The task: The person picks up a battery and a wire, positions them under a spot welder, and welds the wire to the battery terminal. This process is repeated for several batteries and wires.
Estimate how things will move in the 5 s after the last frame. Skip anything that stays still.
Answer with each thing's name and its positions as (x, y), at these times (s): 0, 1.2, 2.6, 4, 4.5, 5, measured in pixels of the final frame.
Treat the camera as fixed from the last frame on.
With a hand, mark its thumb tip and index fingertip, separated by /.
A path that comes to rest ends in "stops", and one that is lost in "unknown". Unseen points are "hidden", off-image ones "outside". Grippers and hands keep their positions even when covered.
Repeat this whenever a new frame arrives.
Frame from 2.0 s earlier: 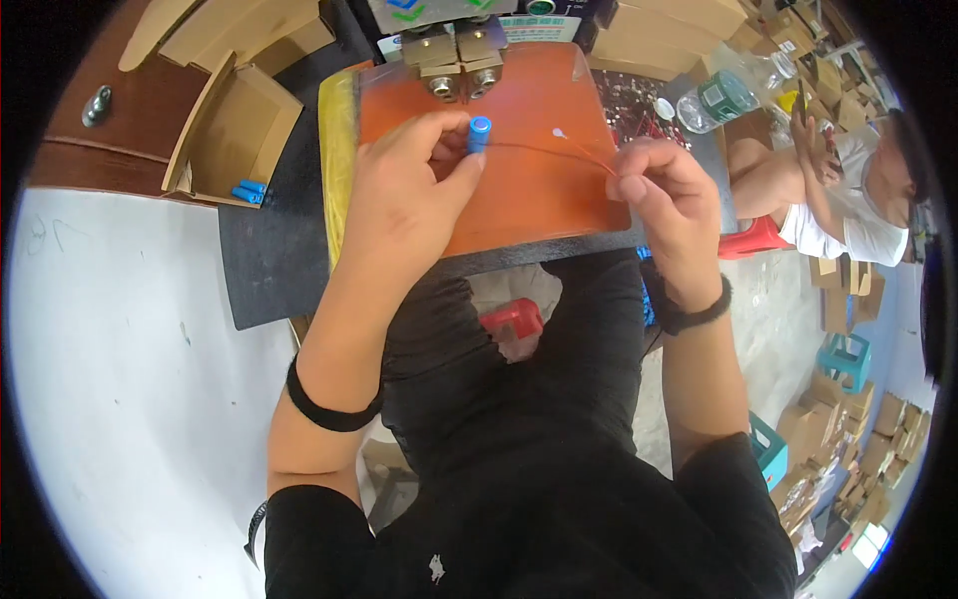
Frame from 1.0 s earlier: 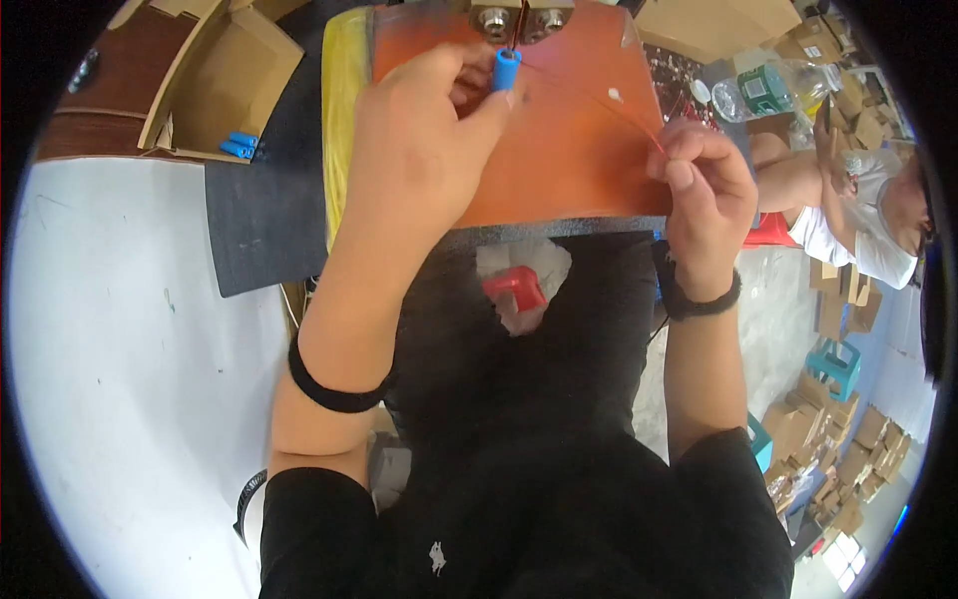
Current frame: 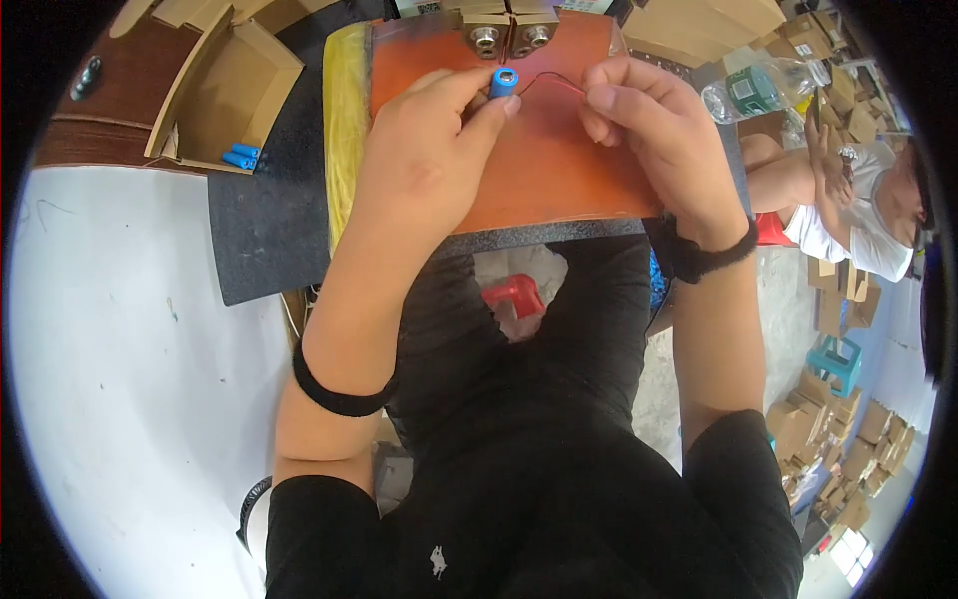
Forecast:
blue cylindrical battery: (503, 84) (612, 169) hidden hidden hidden hidden
blue cylindrical battery: hidden hidden (456, 111) (496, 72) (506, 91) (501, 76)
red and black wire with white connector: (566, 81) (667, 147) hidden hidden hidden hidden
red and black wire with white connector: hidden hidden (751, 157) (619, 122) (578, 94) (557, 72)
left hand: (511, 105)/(488, 82) (455, 135)/(434, 100) (446, 140)/(443, 109) (502, 97)/(479, 80) (516, 118)/(500, 90) (510, 99)/(480, 76)
right hand: (599, 91)/(583, 100) (701, 162)/(687, 165) (771, 186)/(766, 172) (667, 132)/(653, 118) (628, 83)/(608, 75) (602, 62)/(581, 59)

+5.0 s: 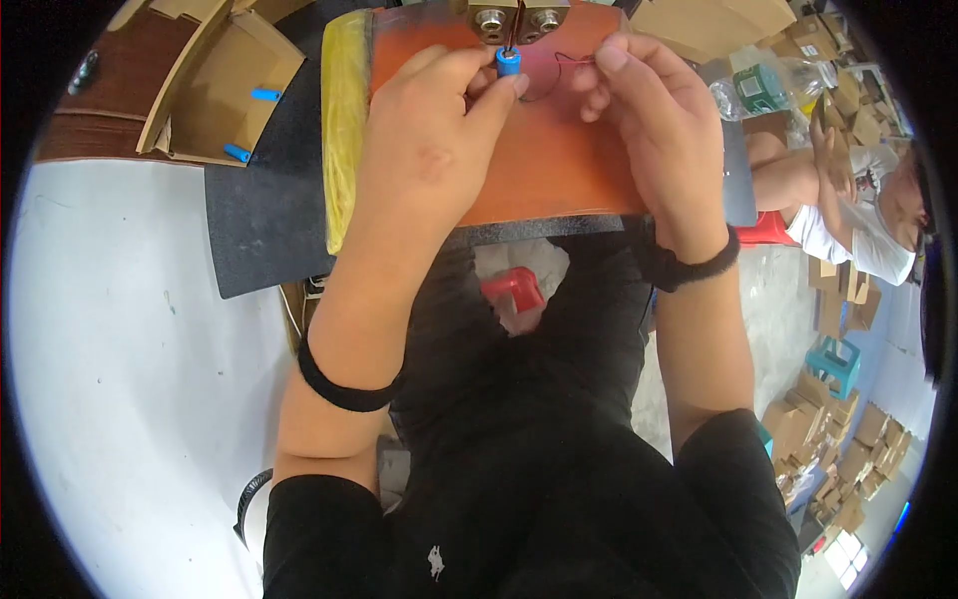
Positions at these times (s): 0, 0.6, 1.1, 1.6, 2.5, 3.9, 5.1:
blue cylindrical battery: (507, 64) (523, 77) (689, 267) hidden hidden hidden hidden
blue cylindrical battery: (265, 94) (265, 94) (272, 90) (416, 135) (493, 83) (506, 77) (504, 67)
red and black wire with white connector: (566, 61) (582, 65) (707, 270) hidden hidden hidden hidden
red and black wire with white connector: hidden hidden hidden hidden (618, 136) (610, 119) (559, 64)
left hand: (517, 88)/(486, 64) (512, 95)/(484, 77) (261, 93)/(265, 88) (402, 142)/(400, 113) (498, 108)/(482, 72) (510, 99)/(489, 82) (508, 88)/(492, 77)
right hand: (612, 53)/(591, 49) (629, 59)/(603, 60) (720, 264)/(719, 261) (680, 167)/(684, 161) (658, 186)/(667, 178) (649, 158)/(653, 151) (588, 83)/(577, 86)

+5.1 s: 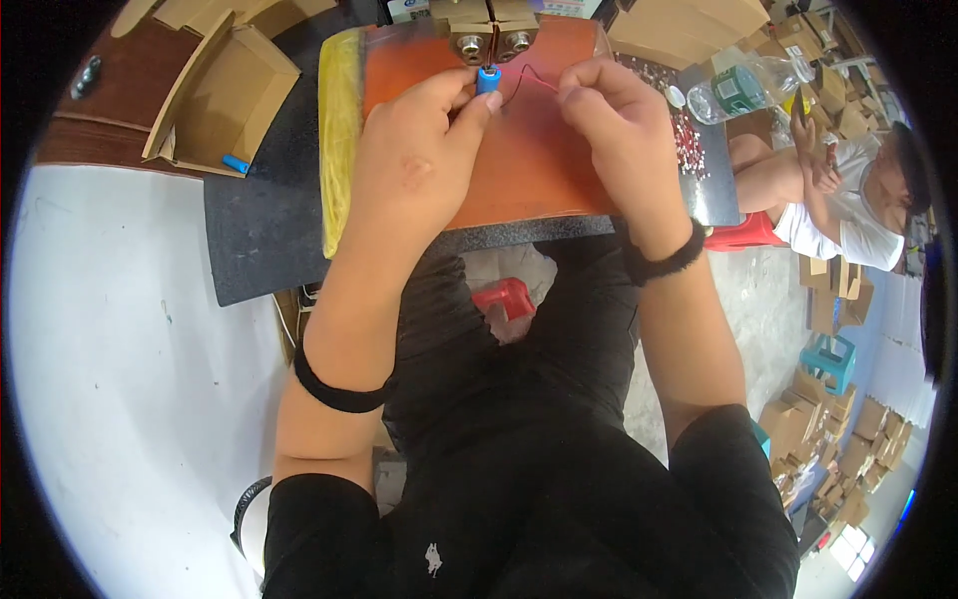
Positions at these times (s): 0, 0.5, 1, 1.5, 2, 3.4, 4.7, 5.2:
blue cylindrical battery: (488, 82) (694, 220) hidden hidden hidden hidden hidden hidden
blue cylindrical battery: (235, 163) (254, 156) (272, 149) (291, 143) (440, 155) (490, 81) (490, 98) (485, 83)
red and black wire with white connector: (539, 78) (728, 223) hidden hidden hidden hidden hidden hidden
red and black wire with white connector: hidden hidden hidden hidden (738, 145) (610, 81) (573, 82) (549, 73)
left hand: (492, 102)/(477, 92) (275, 124)/(273, 119) (244, 154)/(248, 149) (278, 157)/(272, 147) (413, 158)/(409, 137) (490, 106)/(468, 84) (504, 121)/(485, 97) (497, 107)/(477, 80)
right hand: (566, 94)/(556, 98) (749, 243)/(745, 245) (697, 244)/(703, 232) (614, 166)/(614, 153) (754, 155)/(742, 148) (672, 116)/(661, 109) (622, 69)/(602, 69) (594, 61)/(573, 71)

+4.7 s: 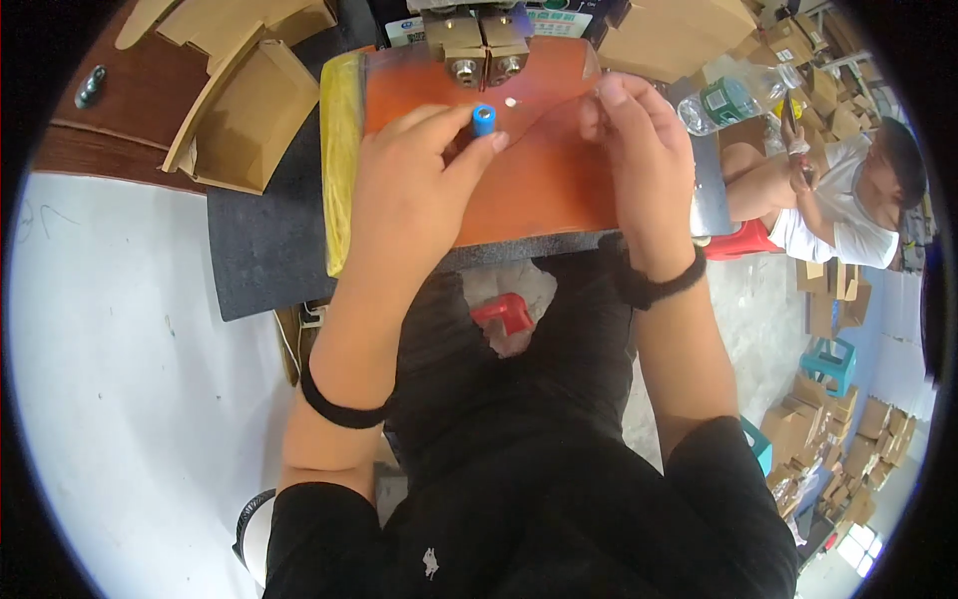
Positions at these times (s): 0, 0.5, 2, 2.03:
red and black wire with white connector: (561, 102) (539, 94) hidden hidden
left hand: (496, 142)/(478, 118) (489, 128)/(470, 102) (193, 133)/(178, 98) (190, 142)/(178, 106)
right hand: (608, 88)/(589, 88) (581, 81)/(561, 91) (748, 270)/(740, 266) (734, 276)/(729, 269)

